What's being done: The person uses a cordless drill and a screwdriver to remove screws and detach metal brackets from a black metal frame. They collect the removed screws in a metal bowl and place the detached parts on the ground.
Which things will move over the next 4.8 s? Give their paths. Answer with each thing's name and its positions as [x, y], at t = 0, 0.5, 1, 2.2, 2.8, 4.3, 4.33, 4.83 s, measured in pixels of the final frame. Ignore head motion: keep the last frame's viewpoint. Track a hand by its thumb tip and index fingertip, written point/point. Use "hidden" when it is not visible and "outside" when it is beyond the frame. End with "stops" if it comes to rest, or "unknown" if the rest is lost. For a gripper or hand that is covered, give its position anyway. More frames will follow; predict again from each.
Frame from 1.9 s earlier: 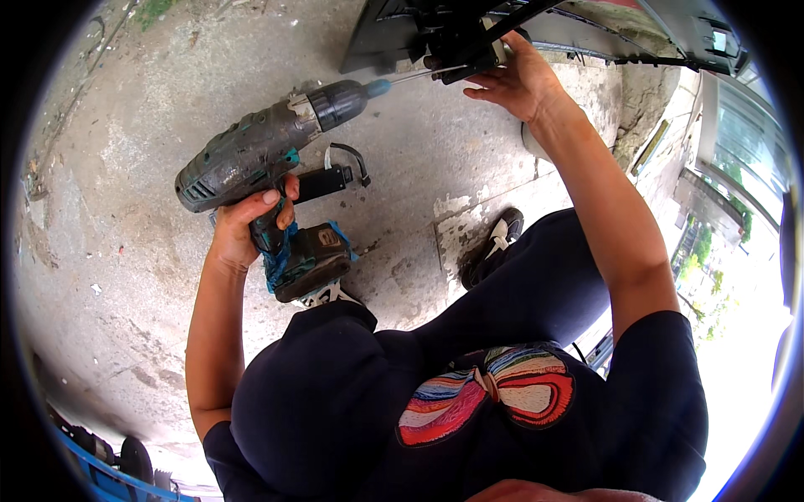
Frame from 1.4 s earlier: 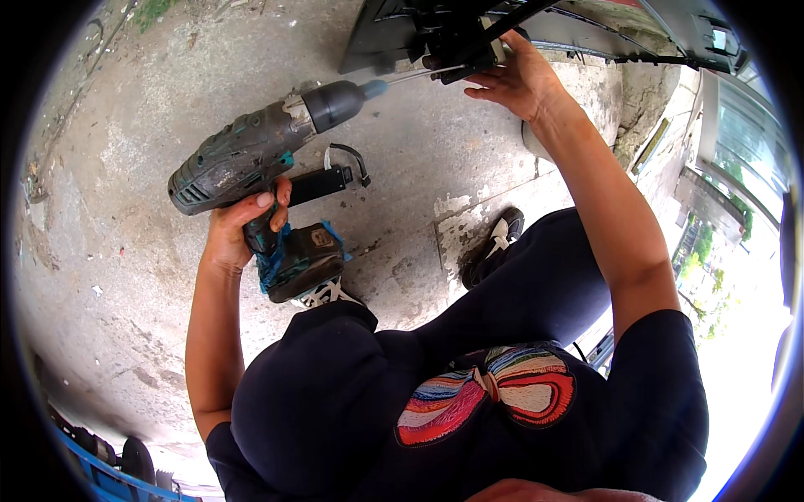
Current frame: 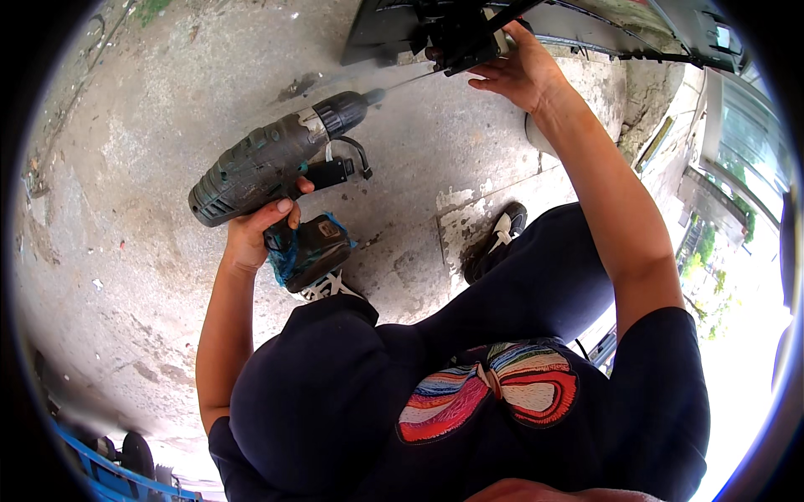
grey and teal cordless drill: [269, 168] [263, 177] [272, 177] [268, 199] [321, 224] [150, 200] [144, 200] [142, 90]
left hand: [288, 202]/[295, 173] [293, 208]/[295, 184] [305, 208]/[305, 186] [310, 215]/[309, 193] [334, 236]/[325, 199] [183, 227]/[187, 188] [173, 230]/[173, 188] [141, 117]/[140, 113]
right hand: [502, 18]/[481, 38] [501, 18]/[478, 39] [536, 26]/[543, 13] [529, 37]/[531, 39] [503, 22]/[476, 40] [508, 24]/[474, 49] [511, 27]/[479, 52] [582, 98]/[554, 109]

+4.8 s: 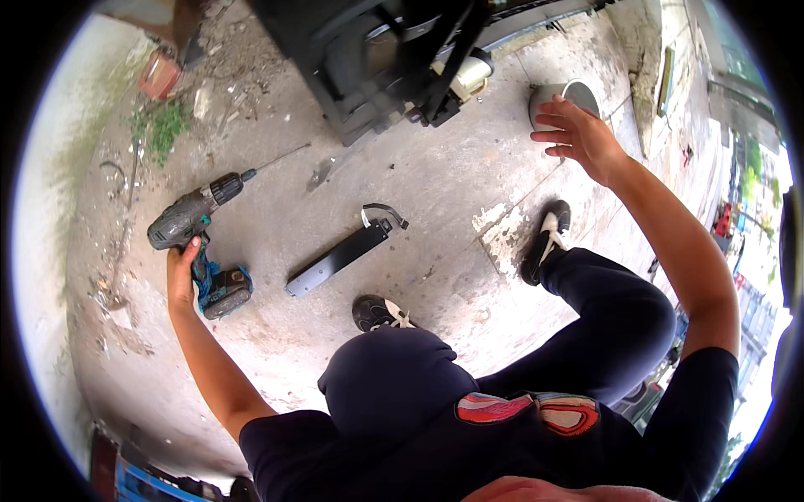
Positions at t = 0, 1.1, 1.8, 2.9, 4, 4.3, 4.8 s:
grey and teal cordless drill: [188, 218] [181, 236] stops
red-handled screwdriver: hidden hidden [666, 263] [666, 263] [658, 254] [673, 265] [692, 258]
left hand: [198, 239]/[193, 232] [612, 255]/[635, 228] [756, 267]/[760, 264] [649, 190]/[655, 182] [656, 198]/[659, 188] [675, 235]/[679, 233] [686, 261]/[693, 245]
right hand: [554, 95]/[539, 110] [642, 245]/[638, 223] [583, 326]/[580, 327] [674, 382]/[674, 384] [651, 248]/[649, 248] [670, 264]/[670, 261] [692, 269]/[691, 265]

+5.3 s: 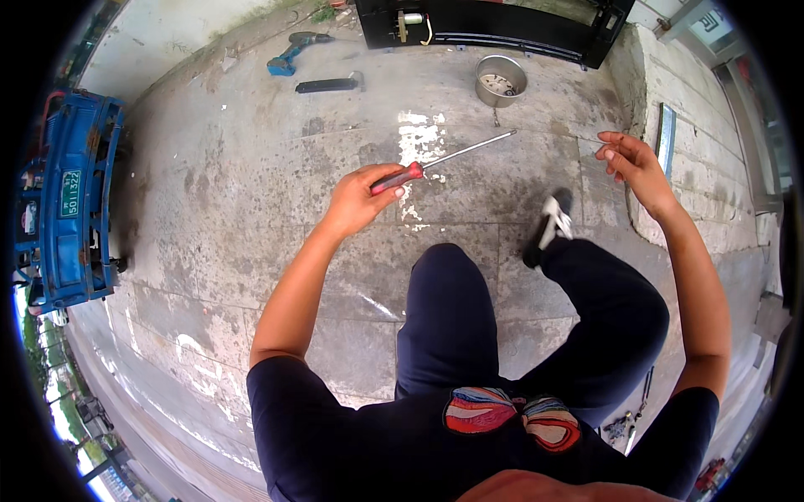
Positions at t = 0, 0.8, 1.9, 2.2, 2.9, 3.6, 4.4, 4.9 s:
red-handled screwdriver: [422, 168] [148, 118] [346, 43] [350, 45] [359, 56] [362, 62] [388, 70] [365, 68]
left hand: [402, 191]/[402, 170] [129, 142]/[126, 134] [338, 60]/[343, 51] [341, 63]/[346, 52] [353, 76]/[356, 61] [357, 80]/[361, 67] [383, 66]/[393, 74] [362, 75]/[365, 83]
right hand: [607, 154]/[600, 141] [406, 22]/[415, 51] [414, 17]/[413, 36] [421, 18]/[414, 36] [420, 19]/[414, 33] [414, 18]/[412, 33] [387, 61]/[401, 69] [417, 19]/[421, 39]

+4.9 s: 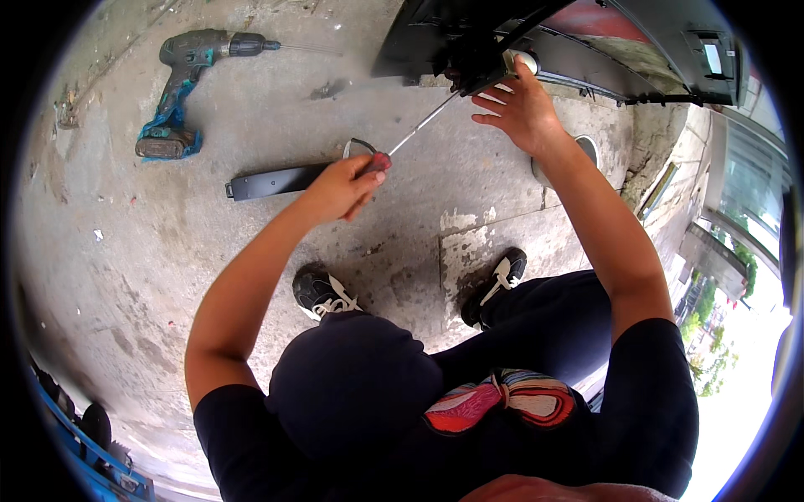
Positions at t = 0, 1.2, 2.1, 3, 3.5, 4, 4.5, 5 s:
red-handled screwdriver: [388, 156] [420, 148] [418, 157] [408, 167] [406, 155] [419, 178] stops
left hand: [383, 173]/[381, 176] [406, 152]/[426, 174] [409, 168]/[422, 187] [407, 189]/[397, 185] [408, 177]/[398, 180] [421, 200]/[420, 195] [422, 200]/[424, 193] [419, 200]/[417, 193]
right hand: [517, 57]/[487, 75] outside/[522, 16] outside/[530, 11] [509, 54]/[470, 74] [506, 54]/[469, 76] [504, 54]/[466, 76] [507, 55]/[465, 75] [443, 133]/[442, 111]

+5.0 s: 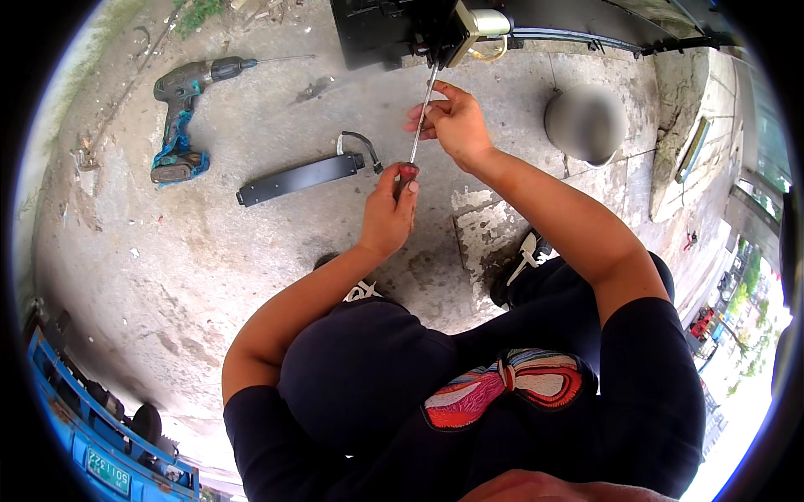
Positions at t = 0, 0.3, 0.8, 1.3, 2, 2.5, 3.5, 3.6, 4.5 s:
red-handled screwdriver: [412, 162] [415, 159] [414, 164] [396, 157] [389, 155] [349, 129] [247, 143] [247, 141] [179, 134]
left hand: [415, 183]/[415, 175] [416, 181]/[413, 173] [418, 185]/[416, 178] [394, 178]/[391, 169] [390, 175]/[384, 160] [347, 150]/[342, 128] [247, 172]/[241, 139] [247, 166]/[238, 133] unknown
right hand: [429, 110]/[428, 88] [432, 107]/[427, 84] [430, 109]/[424, 89] [427, 98]/[423, 93] [467, 7]/[440, 38] [462, 14]/[443, 39] outside outside outside

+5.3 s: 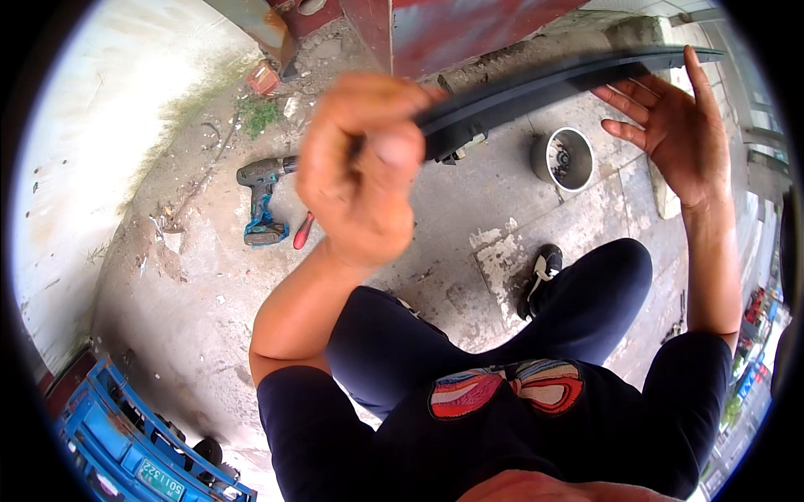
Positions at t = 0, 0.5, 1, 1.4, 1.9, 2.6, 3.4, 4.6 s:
black metal frame with hinged panel: [528, 95] [564, 193] [501, 157] [489, 120] [483, 123] [471, 121] [450, 116] [429, 102]
left hand: [419, 137]/[415, 102] [473, 137]/[475, 125] [467, 103]/[478, 113] [481, 101]/[489, 102] [482, 99]/[485, 102] [476, 94]/[465, 100] [475, 95]/[453, 98] [476, 91]/[472, 100]
right hand: [683, 55]/[618, 62] [663, 169]/[659, 177] [642, 66]/[623, 66] [640, 78]/[638, 75] [639, 70]/[639, 68] [635, 68]/[625, 59] [627, 60]/[623, 54] [615, 12]/[606, 3]

